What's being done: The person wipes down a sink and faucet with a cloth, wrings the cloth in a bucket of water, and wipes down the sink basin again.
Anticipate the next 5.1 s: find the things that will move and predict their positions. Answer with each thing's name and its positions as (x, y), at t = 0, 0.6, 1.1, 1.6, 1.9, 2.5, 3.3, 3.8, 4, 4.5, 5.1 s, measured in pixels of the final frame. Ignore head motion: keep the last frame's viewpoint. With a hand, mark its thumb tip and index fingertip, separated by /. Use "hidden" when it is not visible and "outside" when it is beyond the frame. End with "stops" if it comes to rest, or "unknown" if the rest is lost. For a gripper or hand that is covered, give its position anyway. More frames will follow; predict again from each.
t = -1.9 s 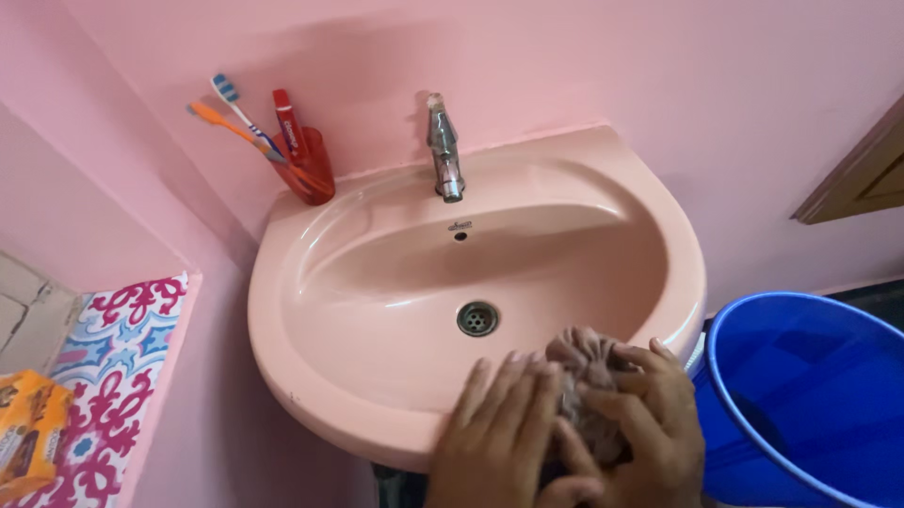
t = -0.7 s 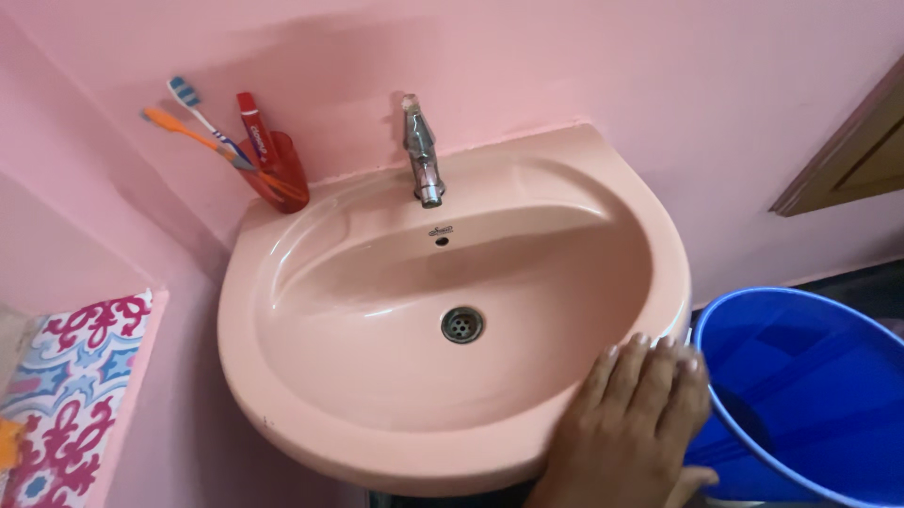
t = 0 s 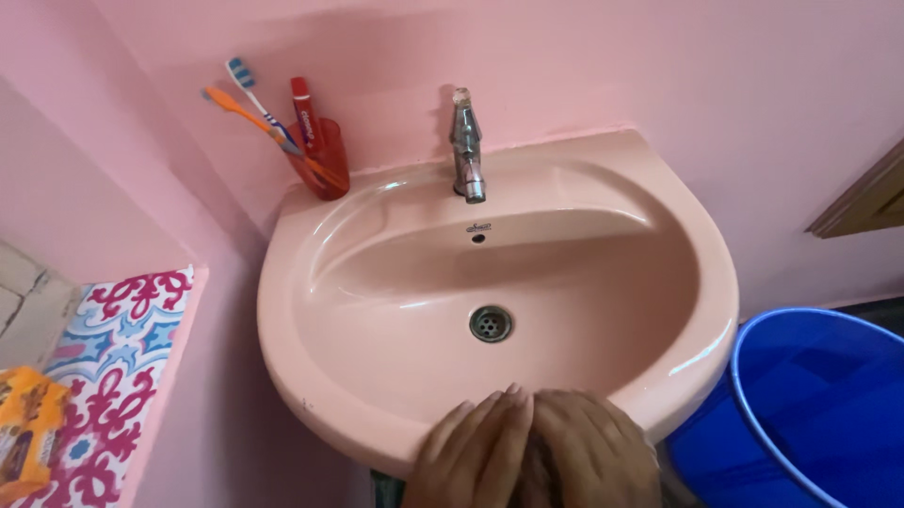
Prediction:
grey-brown cleaning cloth: (537, 459) (623, 355) (521, 359) (483, 372) (625, 350) (612, 330) (609, 211) (580, 321) (569, 325) (622, 268) (537, 328)
left hand: (524, 453)/(516, 395) (650, 348)/(629, 339) (514, 335)/(525, 329) (473, 389)/(450, 376) (637, 357)/(631, 345) (596, 325)/(584, 279) (598, 322)/(583, 264) (552, 302)/(557, 288) (535, 284)/(552, 274) (535, 281)/(560, 269) (453, 262)/(463, 257)
right hand: (531, 438)/(542, 409) (616, 302)/(622, 302) (601, 311)/(604, 307) (594, 314)/(600, 307) (610, 301)/(609, 291) (611, 335)/(605, 314) (623, 256)/(612, 206) (576, 338)/(568, 324) (574, 347)/(556, 319) (633, 268)/(633, 259) (524, 323)/(508, 315)

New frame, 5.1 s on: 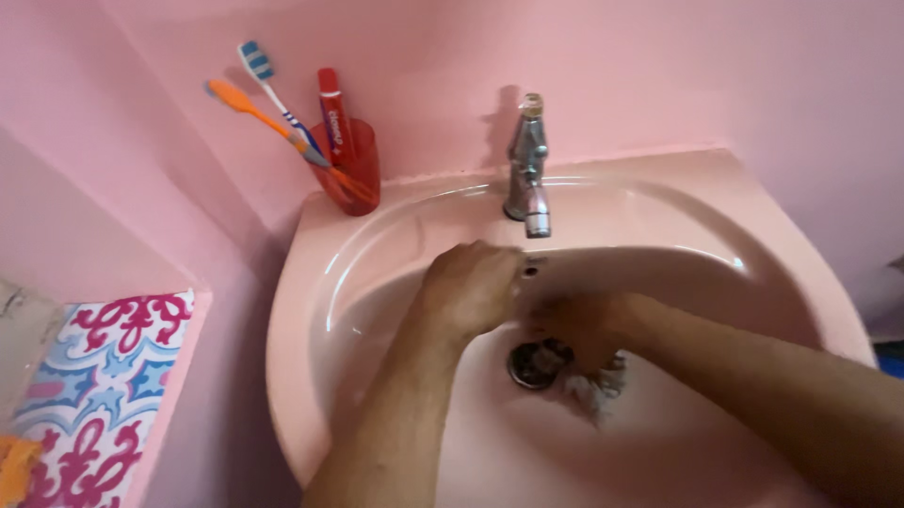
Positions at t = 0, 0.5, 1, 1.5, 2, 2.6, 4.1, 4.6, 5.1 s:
grey-brown cleaning cloth: (586, 378) (598, 387) (511, 294) (567, 232) (581, 242) (556, 233) (548, 234) (634, 180) (547, 218)
left hand: (494, 298)/(506, 291) (505, 283)/(520, 277) (491, 255)/(493, 251) (509, 279)/(497, 270) (519, 282)/(522, 265) (496, 255)/(493, 246) (543, 252)/(510, 195) (522, 258)/(506, 243) (514, 254)/(510, 231)
right hand: (571, 371)/(550, 358) (569, 388)/(557, 380) (517, 309)/(500, 269) (589, 249)/(596, 213) (584, 250)/(566, 207) (567, 239)/(559, 188) (545, 287)/(539, 195) (649, 199)/(658, 165) (577, 231)/(548, 199)

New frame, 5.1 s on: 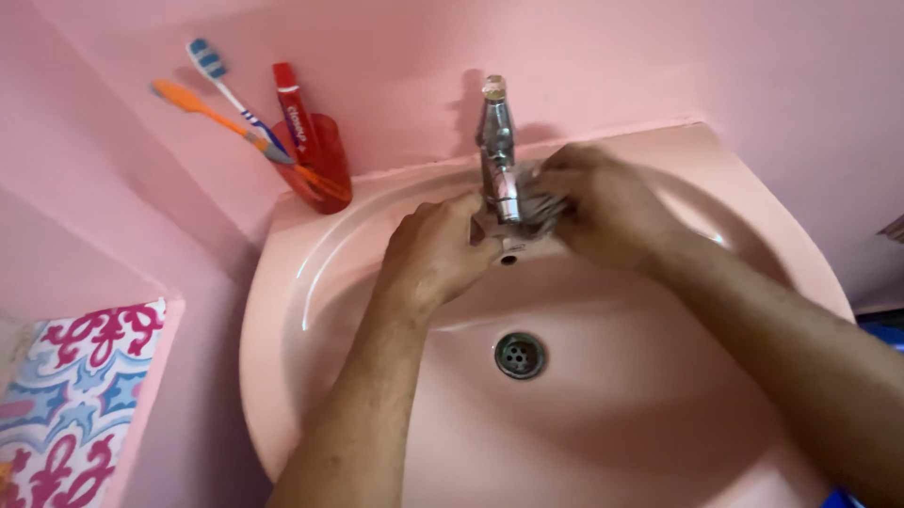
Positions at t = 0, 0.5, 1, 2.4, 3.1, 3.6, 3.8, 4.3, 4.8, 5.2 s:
grey-brown cleaning cloth: (531, 209) (557, 92) (531, 250) (510, 238) (471, 197) (489, 240) (515, 257) (547, 192) (605, 216) (540, 181)
left hand: (499, 250)/(493, 225) (488, 228)/(469, 125) (487, 239)/(460, 134) (476, 245)/(483, 192) (486, 203)/(471, 182) (495, 256)/(505, 224) (517, 287)/(505, 235) (508, 241)/(465, 134) (504, 245)/(465, 141) (494, 248)/(490, 214)
right hand: (564, 221)/(531, 189) (576, 133)/(592, 46) (520, 246)/(525, 240) (545, 241)/(503, 227) (566, 204)/(539, 181) (501, 257)/(494, 210) (537, 268)/(525, 233) (562, 199)/(556, 153) (612, 195)/(592, 182) (549, 207)/(530, 176)

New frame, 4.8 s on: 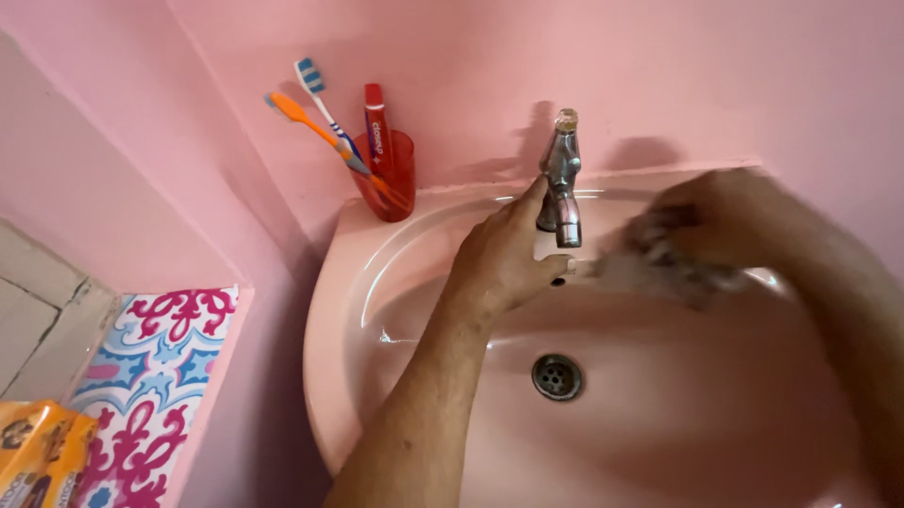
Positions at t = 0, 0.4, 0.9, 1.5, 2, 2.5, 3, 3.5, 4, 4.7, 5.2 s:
grey-brown cleaning cloth: (664, 254) (607, 214) (764, 249) (849, 477) (796, 367) outside outside outside outside (280, 348) (298, 488)
left hand: (566, 270)/(538, 171) (555, 273)/(553, 240) (569, 288)/(566, 239) outside/(826, 420) outside outside/(849, 423) outside/(699, 500) outside outside (273, 384)/(262, 327) outside/(252, 483)
right hand: (673, 234)/(653, 220) (613, 240)/(597, 209) (758, 267)/(745, 256) outside/(847, 443) outside outside outside/(842, 441) outside/(696, 460) outside (303, 400)/(289, 319) outside/(300, 488)

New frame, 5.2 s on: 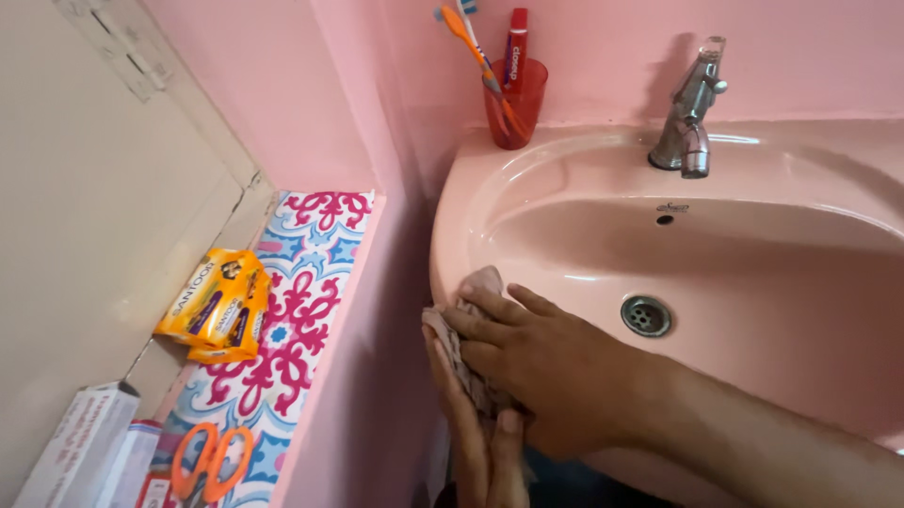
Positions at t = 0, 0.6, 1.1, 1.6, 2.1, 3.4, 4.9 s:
grey-brown cleaning cloth: (466, 346) (437, 190) (439, 192) (444, 282) (616, 407) (881, 495) (605, 307)
left hand: (503, 403)/(431, 335) (432, 209)/(439, 186) (430, 202)/(431, 163) (469, 327)/(460, 271) (640, 459)/(615, 381) outside/(767, 406) (679, 227)/(669, 224)
right hand: (529, 417)/(461, 350) (446, 224)/(448, 178) (441, 219)/(439, 168) (462, 322)/(448, 252) (645, 484)/(620, 390) outside (596, 343)/(574, 319)

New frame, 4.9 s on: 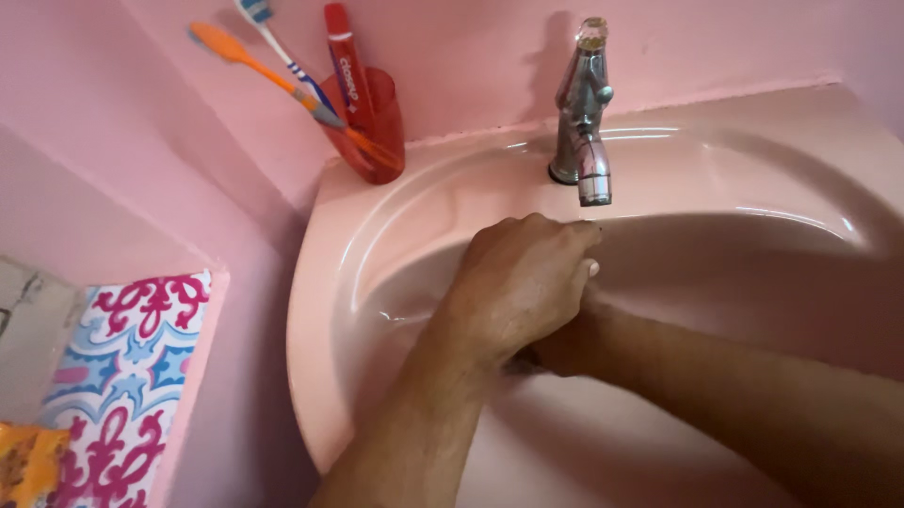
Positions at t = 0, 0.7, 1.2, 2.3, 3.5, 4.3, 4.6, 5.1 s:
grey-brown cleaning cloth: (525, 361) (517, 475) (579, 354) (729, 327) (834, 313) (642, 419) (650, 475) (435, 363)
left hand: (590, 271)/(580, 262) (584, 280)/(578, 270) (545, 269)/(557, 263) (562, 270)/(552, 259) (562, 278)/(543, 266) (660, 473)/(600, 439) (616, 505)/(610, 458) (423, 380)/(431, 334)
right hand: (517, 415)/(491, 382) (522, 495)/(482, 449) (542, 349)/(525, 309) (631, 316)/(620, 264) (701, 351)/(686, 282) (654, 221)/(710, 232) (679, 268)/(643, 242) (682, 289)/(707, 289)

